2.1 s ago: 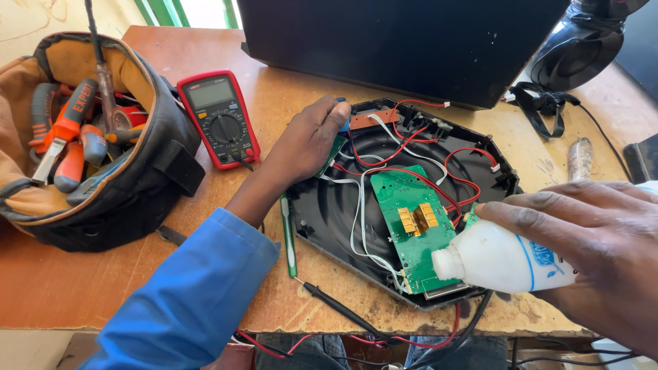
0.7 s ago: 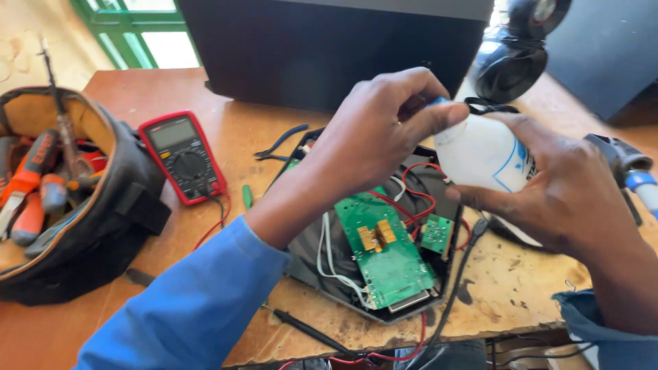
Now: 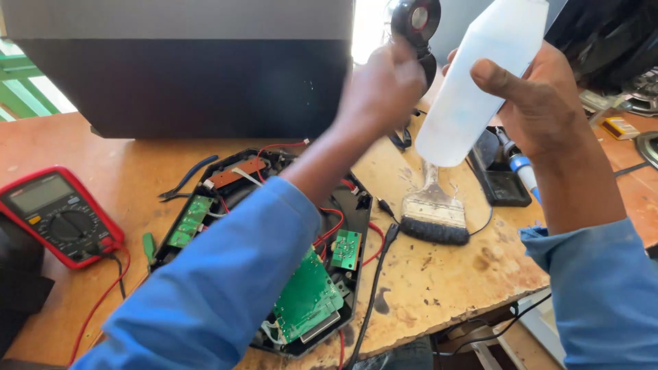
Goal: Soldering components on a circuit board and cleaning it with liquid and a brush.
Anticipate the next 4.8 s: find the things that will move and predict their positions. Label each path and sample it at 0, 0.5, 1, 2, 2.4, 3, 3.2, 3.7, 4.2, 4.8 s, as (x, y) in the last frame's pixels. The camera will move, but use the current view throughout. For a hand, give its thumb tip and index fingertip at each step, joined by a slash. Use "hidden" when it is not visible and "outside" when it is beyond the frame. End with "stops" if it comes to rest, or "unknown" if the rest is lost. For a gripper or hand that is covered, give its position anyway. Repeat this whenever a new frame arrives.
white plastic bottle: (478, 82) (493, 60) (276, 156) stops
blue bottle cap: (445, 36) (505, 2) (495, 26) hidden hidden hidden hidden hidden hidden hidden
wooden-handled paintbrush: (433, 203) (437, 201) (423, 160) (227, 200) (240, 194) (218, 229) (244, 184) (255, 177) (331, 228) (280, 344)
left hand: (411, 79)/(404, 80) (444, 174)/(436, 160) (449, 122)/(423, 105) (201, 243)/(191, 215) (193, 244)/(195, 220) (197, 242)/(198, 212) (197, 241)/(199, 206) (201, 239)/(200, 212) (200, 241)/(200, 215) (197, 240)/(197, 221)
right hand: (473, 70)/(463, 46) (457, 64)/(483, 43) (479, 75)/(504, 60) (269, 227)/(251, 204) (283, 229)/(269, 205) (260, 258)/(253, 243) (273, 218)/(298, 197) (275, 201)/(313, 202) (328, 256)/(371, 261) (284, 350)/(269, 324)

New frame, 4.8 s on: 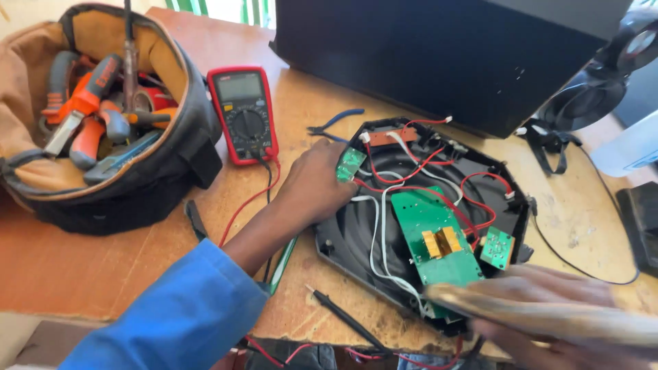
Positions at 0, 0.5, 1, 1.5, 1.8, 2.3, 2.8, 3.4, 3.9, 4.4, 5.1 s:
wooden-handled paintbrush: (529, 313) (463, 261) (520, 309) (555, 235) (513, 168) (424, 169) (485, 151) (550, 261) (524, 208) (544, 238) (521, 311)
left hand: (349, 181)/(350, 164) (345, 182)/(341, 165) (347, 181)/(342, 165) (351, 183)/(345, 163) (349, 181)/(341, 166) (355, 185)/(349, 164) (357, 182)/(358, 155) stops
right hand: (474, 317)/(456, 288) (433, 280)/(432, 268) (479, 316)/(458, 286) (528, 265)/(511, 240) (479, 195)/(484, 186) (416, 199)/(402, 179) (451, 186)/(464, 185) (498, 266)/(537, 285) (483, 220)/(492, 199) (495, 242)/(508, 223) (478, 324)/(455, 311)

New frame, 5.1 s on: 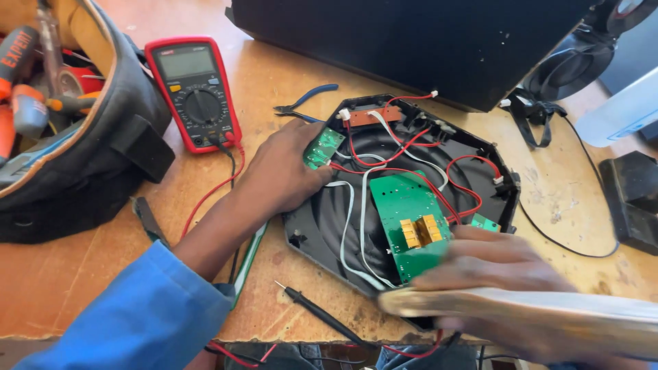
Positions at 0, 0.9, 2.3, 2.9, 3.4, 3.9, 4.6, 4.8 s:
wooden-handled paintbrush: (504, 308) (504, 313) (324, 231) (364, 138) (362, 137) (448, 131) (446, 167) (426, 165)
right hand: (458, 325)/(433, 310) (466, 330)/(428, 306) (367, 243)/(345, 210) (349, 160)/(388, 141) (353, 142)/(389, 148) (414, 141)/(407, 139) (428, 196)/(428, 196) (408, 192)/(402, 192)

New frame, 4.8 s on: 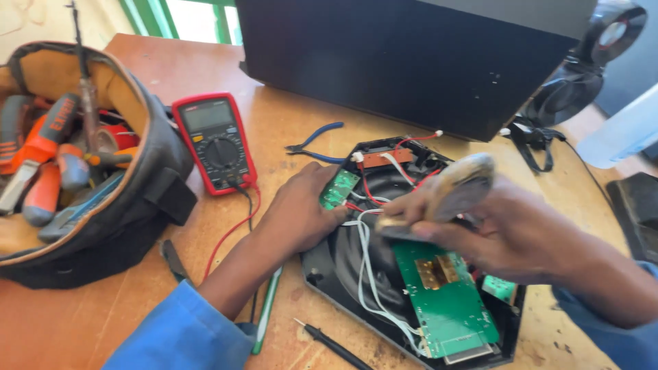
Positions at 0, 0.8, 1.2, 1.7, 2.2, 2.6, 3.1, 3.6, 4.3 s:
wooden-handled paintbrush: (432, 206) (418, 200) (434, 165) (509, 229) (553, 290) (529, 310) outside (562, 199) (534, 227)
right hand: (416, 232)/(410, 231) (416, 216)/(391, 221) (415, 182)/(397, 177) (478, 222)/(476, 220) (524, 293)/(514, 291) (512, 333)/(505, 326) outside (535, 199)/(543, 200) (519, 210)/(522, 228)

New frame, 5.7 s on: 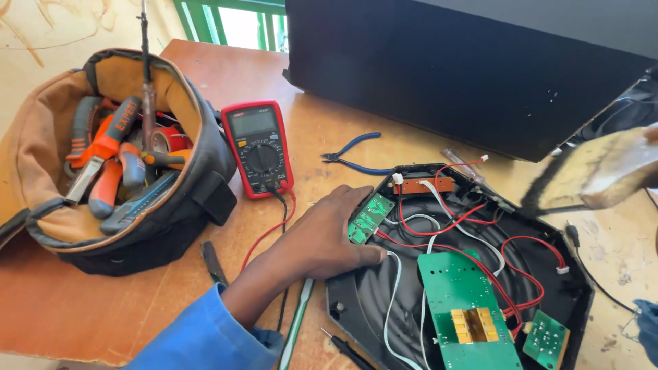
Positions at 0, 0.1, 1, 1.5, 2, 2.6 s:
white plastic bottle: outside outside outside outside (529, 165) (429, 194)
blue bottle cap: outside outside outside outside (469, 148) (357, 175)
wooden-handled paintbrush: (594, 173) (594, 169) (525, 229) (525, 229) (525, 229) hidden
left hand: (381, 257)/(371, 191) (384, 256)/(378, 196) (390, 249)/(374, 189) (404, 247)/(389, 181) (422, 187)/(432, 109) (370, 172)/(389, 185)

